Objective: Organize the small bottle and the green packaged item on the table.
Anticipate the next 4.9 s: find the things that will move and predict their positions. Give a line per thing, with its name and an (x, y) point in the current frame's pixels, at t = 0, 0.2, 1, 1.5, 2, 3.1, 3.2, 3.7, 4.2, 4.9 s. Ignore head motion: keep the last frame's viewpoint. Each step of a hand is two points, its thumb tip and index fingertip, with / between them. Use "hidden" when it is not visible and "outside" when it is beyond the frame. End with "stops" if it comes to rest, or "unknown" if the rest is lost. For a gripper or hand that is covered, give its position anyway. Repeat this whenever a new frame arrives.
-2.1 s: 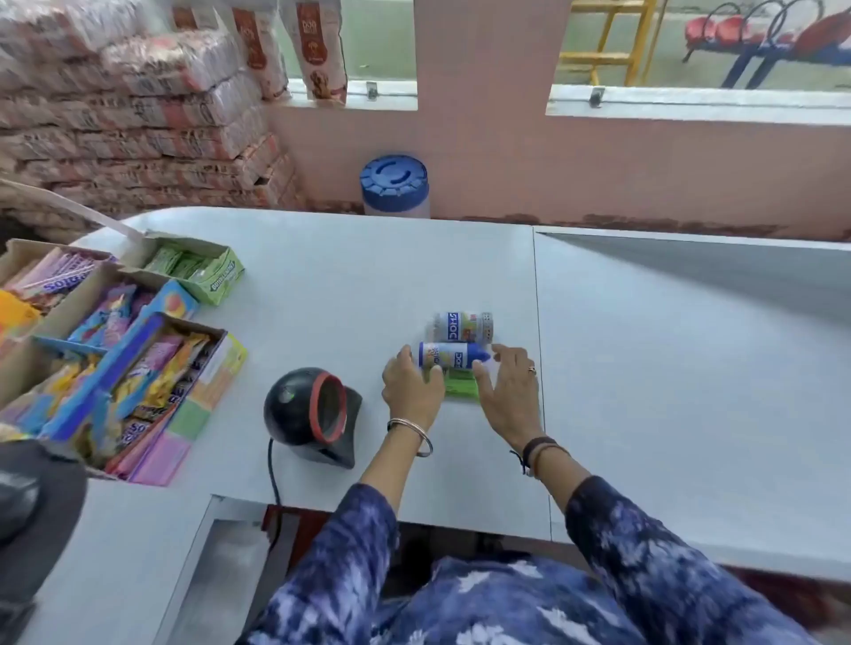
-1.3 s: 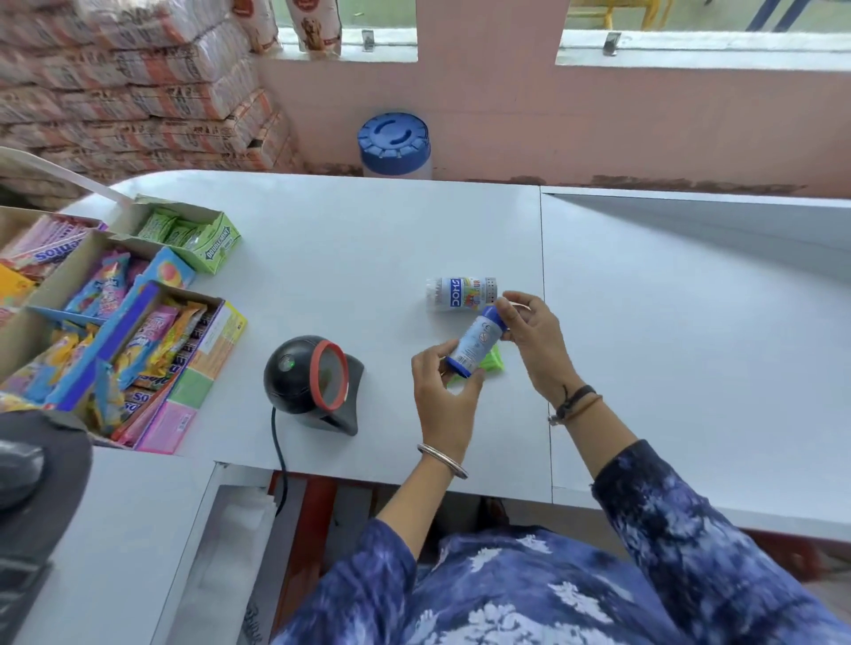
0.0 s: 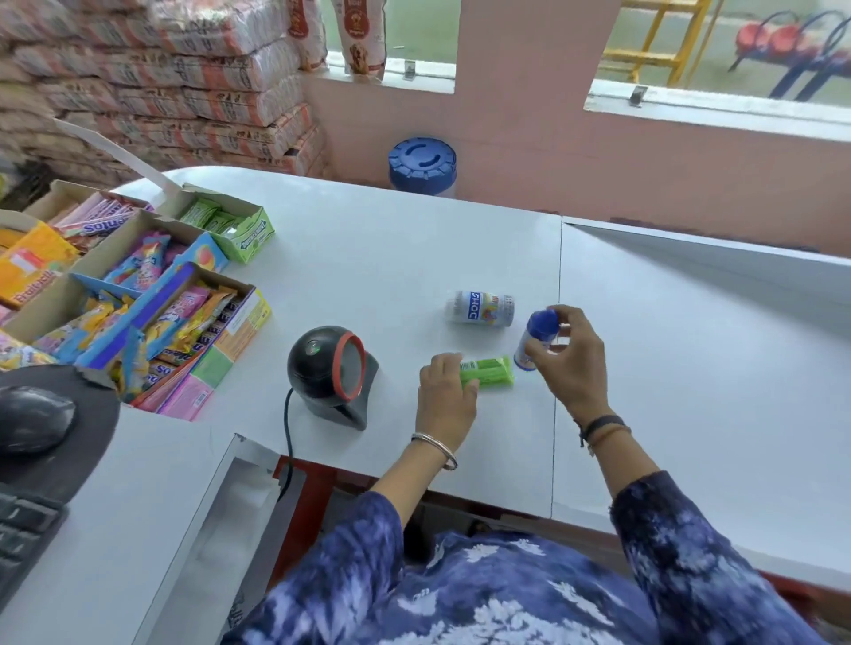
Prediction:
clear DOMS cylindrical container: (481, 307) (481, 307) (481, 307) (481, 307) (484, 307) (454, 332) (432, 334) (405, 330) (507, 290) (513, 289)
green wrapped packet: (481, 372) (486, 369) (455, 354) (402, 365) (507, 363) stops
left hand: (471, 381)/(459, 357) (479, 381)/(463, 360) (437, 354)/(440, 348) (400, 364)/(416, 357) (458, 326)/(469, 285) (458, 380)/(432, 355) (437, 368)/(421, 350) (403, 366)/(408, 346) (487, 311)/(497, 287) (441, 399)/(444, 360)
right hand: (531, 345)/(544, 315) (541, 336)/(556, 307) (475, 363)/(464, 359) (418, 385)/(411, 368) (537, 403)/(516, 377) (440, 328)/(461, 308) (416, 328)/(442, 303) (379, 338)/(416, 301) (505, 287)/(524, 263) (477, 375)/(480, 346)

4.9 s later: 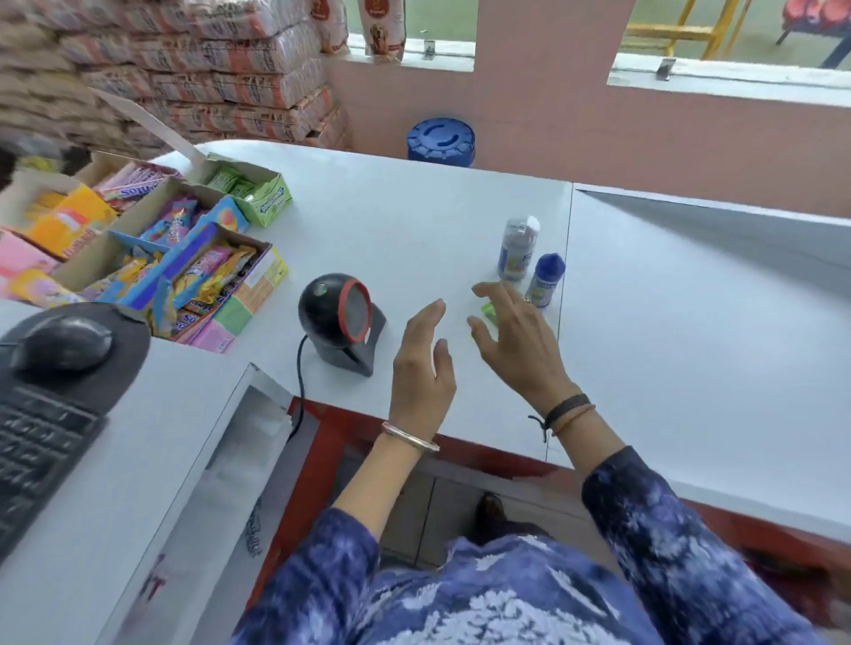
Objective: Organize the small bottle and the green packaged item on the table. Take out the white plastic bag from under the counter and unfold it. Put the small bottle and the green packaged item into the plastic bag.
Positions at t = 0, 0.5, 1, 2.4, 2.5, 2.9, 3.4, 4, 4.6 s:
white plastic bag: (239, 465) (239, 465) (251, 482) (493, 70) (482, 94) (498, 191) (503, 155) (511, 194) (534, 176)
left hand: (437, 339)/(440, 303) (213, 588)/(191, 541) (180, 599)/(178, 578) outside/(410, 2) (449, 73)/(431, 101) (475, 185)/(475, 184) (438, 199)/(431, 206) (474, 157)/(464, 141) (505, 158)/(502, 156)
right hand: (473, 318)/(476, 291) (252, 540)/(240, 504) (203, 567)/(214, 564) outside (504, 67)/(523, 72) (480, 183)/(497, 172) (586, 87)/(593, 86) (514, 147)/(521, 141) (530, 187)/(531, 177)

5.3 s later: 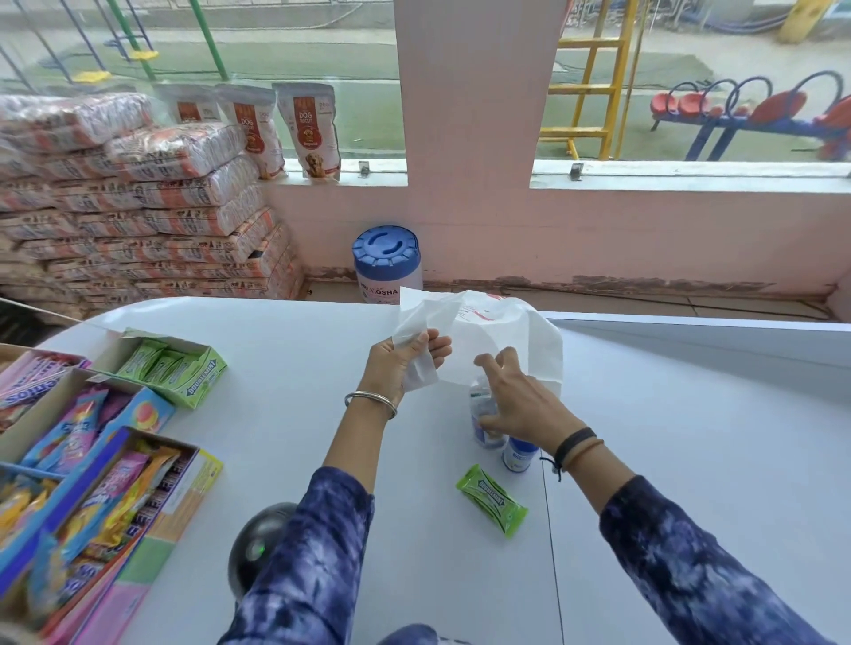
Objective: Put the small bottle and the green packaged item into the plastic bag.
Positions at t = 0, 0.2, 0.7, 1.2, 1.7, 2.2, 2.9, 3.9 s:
small blue-capped glue bottle: (520, 452) (520, 452) (520, 452) (516, 438) (433, 357) (429, 358) (429, 358) hidden
clear DOMS cylindrical container: (485, 416) (492, 397) (472, 350) (464, 355) (464, 355) (464, 355) (464, 355) hidden
green wrapped packet: (492, 500) (492, 500) (492, 500) (492, 500) (492, 500) (483, 498) (451, 380) hidden
white plastic bag: (481, 339) (469, 335) (442, 346) (454, 358) (448, 348) (451, 364) (454, 360) (455, 306)
left hand: (428, 334)/(438, 333) (427, 338)/(438, 337) (420, 355)/(430, 356) (411, 354)/(417, 364) (406, 360)/(412, 367) (408, 367)/(414, 372) (412, 370)/(417, 376) (402, 173)/(406, 180)
right hand: (484, 417)/(479, 368) (486, 399)/(487, 350) (476, 357)/(488, 331) (518, 439)/(520, 418) (440, 358)/(440, 348) (485, 520)/(497, 499) (464, 391)/(472, 387) (505, 166)/(503, 185)

